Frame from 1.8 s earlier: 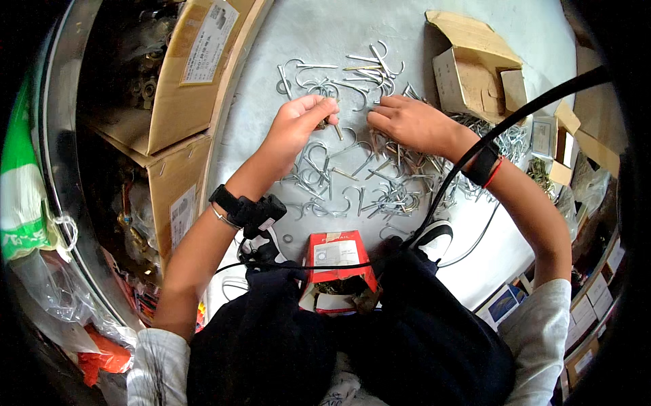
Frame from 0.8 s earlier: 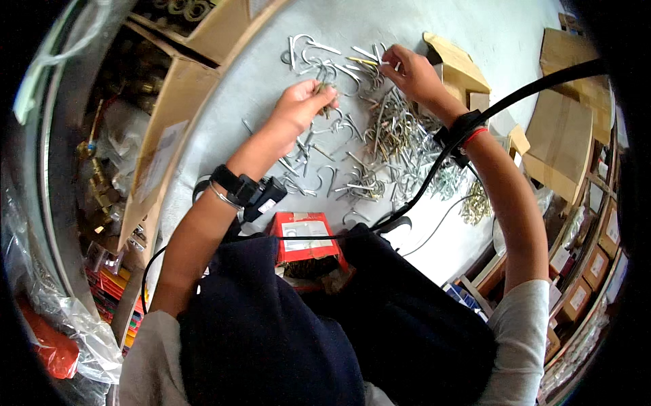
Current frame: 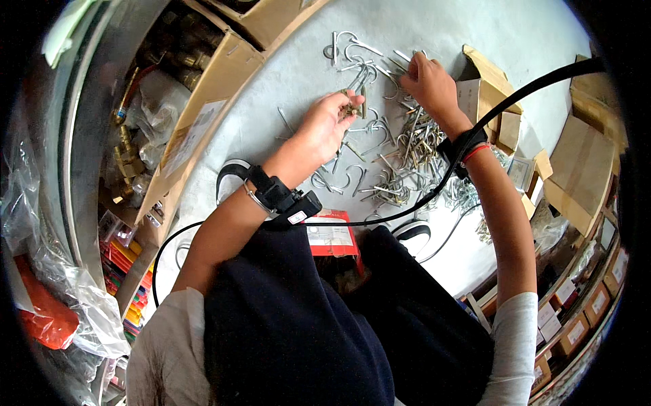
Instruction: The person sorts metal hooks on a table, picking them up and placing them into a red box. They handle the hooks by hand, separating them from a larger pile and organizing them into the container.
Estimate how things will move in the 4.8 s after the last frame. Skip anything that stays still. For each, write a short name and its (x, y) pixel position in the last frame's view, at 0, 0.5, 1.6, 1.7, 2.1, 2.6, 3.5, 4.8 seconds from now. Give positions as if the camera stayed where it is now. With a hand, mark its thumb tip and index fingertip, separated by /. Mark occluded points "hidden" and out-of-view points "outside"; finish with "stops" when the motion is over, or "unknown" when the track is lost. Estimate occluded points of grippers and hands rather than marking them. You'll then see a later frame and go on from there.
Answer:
bunch of brass hooks: (352, 106) (359, 95) (368, 133) (368, 131) (368, 131) (347, 108) (332, 104) (356, 105)
left hand: (347, 95)/(354, 94) (368, 104)/(372, 99) (378, 141)/(378, 140) (378, 141)/(377, 139) (378, 139)/(377, 136) (348, 104)/(355, 106) (333, 93)/(339, 95) (368, 111)/(367, 116)
right hand: (407, 77)/(415, 72) (388, 129)/(381, 114) (434, 142)/(439, 131) (431, 139)/(434, 126) (400, 150)/(396, 132) (420, 118)/(426, 113) (417, 114)/(422, 109) (425, 98)/(429, 95)

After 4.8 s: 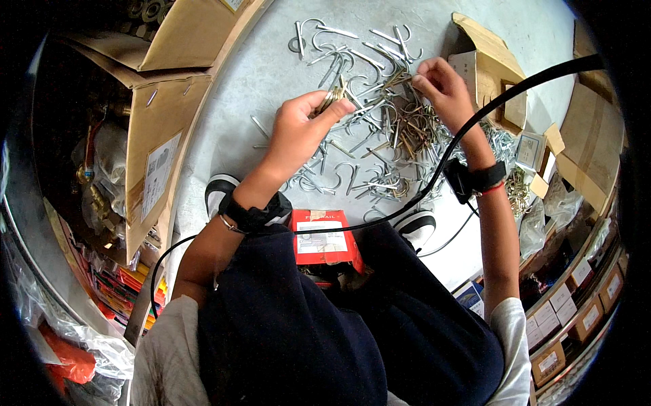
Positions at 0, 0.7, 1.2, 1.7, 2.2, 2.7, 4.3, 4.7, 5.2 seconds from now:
bunch of brass hooks: (332, 99) (329, 94) (339, 98) (347, 117) (342, 105) (321, 95) (347, 111) stops
brass hook: (401, 81) (397, 84) (364, 131) hidden hidden hidden hidden hidden hidden
left hand: (345, 105)/(347, 109) (341, 94)/(346, 102) (348, 102)/(352, 105) (362, 124)/(363, 131) (346, 109)/(354, 117) (328, 90)/(338, 100) (360, 122)/(363, 123) (356, 120)/(359, 123) (360, 124)/(360, 126)
right hand: (414, 79)/(418, 74) (410, 87)/(414, 80) (376, 137)/(377, 123) (404, 96)/(402, 88) (384, 120)/(393, 114) (392, 130)/(396, 122) (454, 108)/(456, 104) (428, 125)/(434, 105) (417, 133)/(424, 114)

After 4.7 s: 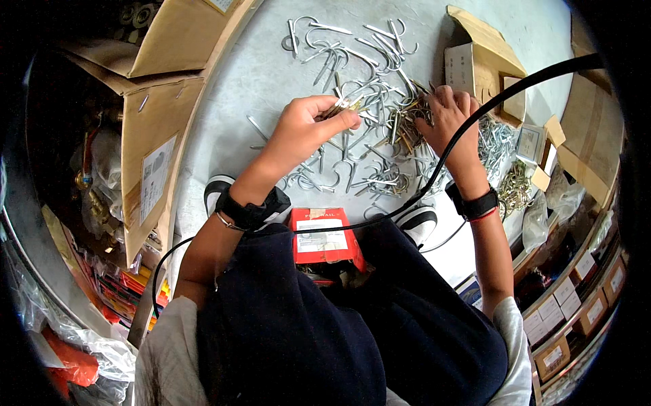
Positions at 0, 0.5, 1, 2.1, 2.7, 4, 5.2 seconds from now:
bunch of brass hooks: (343, 109) (344, 112) (343, 112) (354, 133) (372, 140) (405, 99) (401, 97)
left hand: (353, 117)/(357, 119) (357, 121)/(358, 123) (350, 123)/(352, 123) (357, 138)/(347, 147) (377, 144)/(368, 150) (410, 104)/(397, 115) (406, 102)/(393, 112)
right hand: (427, 120)/(432, 100) (416, 129)/(422, 109) (403, 142)/(408, 133) (422, 153)/(433, 157) (415, 156)/(415, 157) (441, 138)/(445, 137) (428, 130)/(433, 134)

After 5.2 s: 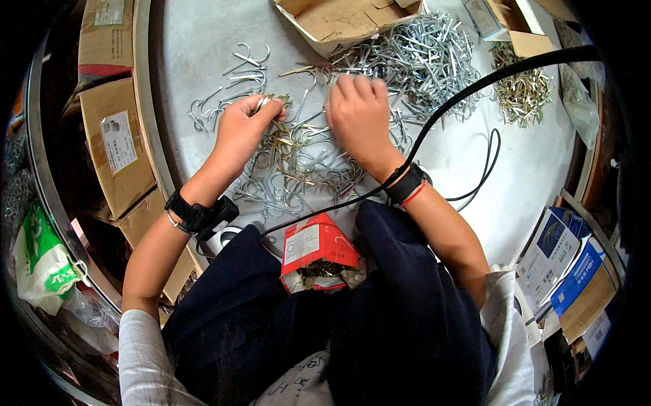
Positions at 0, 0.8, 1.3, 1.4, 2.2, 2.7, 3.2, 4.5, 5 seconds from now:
bunch of brass hooks: (273, 104) (277, 111) (283, 117) (283, 119) (269, 86) (291, 100) (293, 108) (288, 121) (286, 106)
brass hook: hidden (319, 103) (299, 118) (300, 119) hidden hidden hidden hidden hidden
left hand: (277, 105)/(281, 117) (283, 99)/(294, 105) (280, 96)/(295, 104) (283, 99)/(298, 105) (277, 97)/(279, 92) (294, 113)/(289, 103) (293, 122)/(287, 111) (293, 130)/(292, 124) (279, 115)/(288, 115)
right hand: (335, 101)/(341, 100) (342, 116)/(348, 114) (320, 130)/(321, 125) (319, 131)/(320, 123) (312, 90)/(318, 87) (305, 102)/(301, 106) (305, 109)/(307, 107) (304, 126)/(306, 113) (322, 119)/(330, 113)

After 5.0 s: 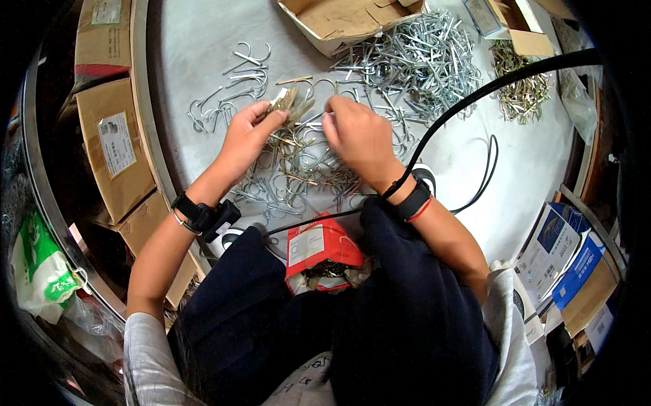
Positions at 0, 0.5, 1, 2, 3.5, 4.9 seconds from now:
bunch of brass hooks: (288, 106) (274, 87) (279, 109) (253, 86) (269, 89) (302, 230)
brass hook: (328, 83) (332, 87) (314, 93) hidden hidden hidden
left hand: (281, 115)/(290, 114) (274, 101)/(280, 87) (269, 102)/(277, 104) (261, 91)/(266, 93) (277, 102)/(281, 98) (317, 252)/(312, 234)
right hand: (325, 118)/(333, 112) (336, 108)/(350, 112) (332, 104)/(339, 101) (318, 91)/(315, 87) (289, 100)/(287, 116) (379, 176)/(377, 162)

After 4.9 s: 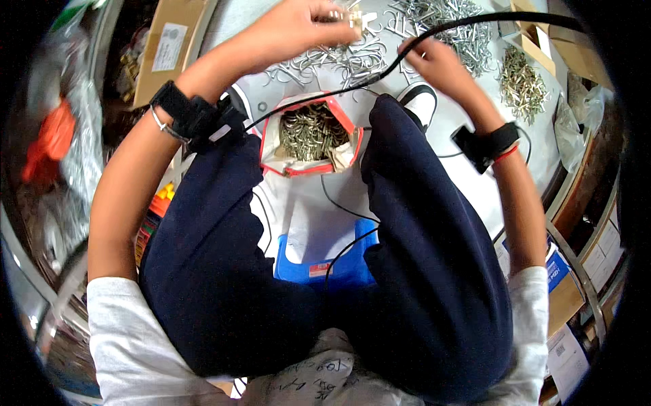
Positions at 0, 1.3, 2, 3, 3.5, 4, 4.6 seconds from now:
bunch of brass hooks: (348, 22) (272, 123) (332, 140) (329, 142) (334, 145) (323, 151) hidden
left hand: (352, 41)/(345, 43) (268, 146)/(268, 136) (324, 150)/(321, 141) (315, 146)/(325, 138) (330, 155)/(332, 143) (311, 155)/(315, 145) (340, 137)/(334, 132)
right hand: (403, 56)/(402, 53) (374, 179)/(342, 184) (350, 396)/(332, 364) (347, 380)/(333, 349) (348, 379)/(332, 348) (376, 375)/(356, 341) (425, 124)/(393, 130)

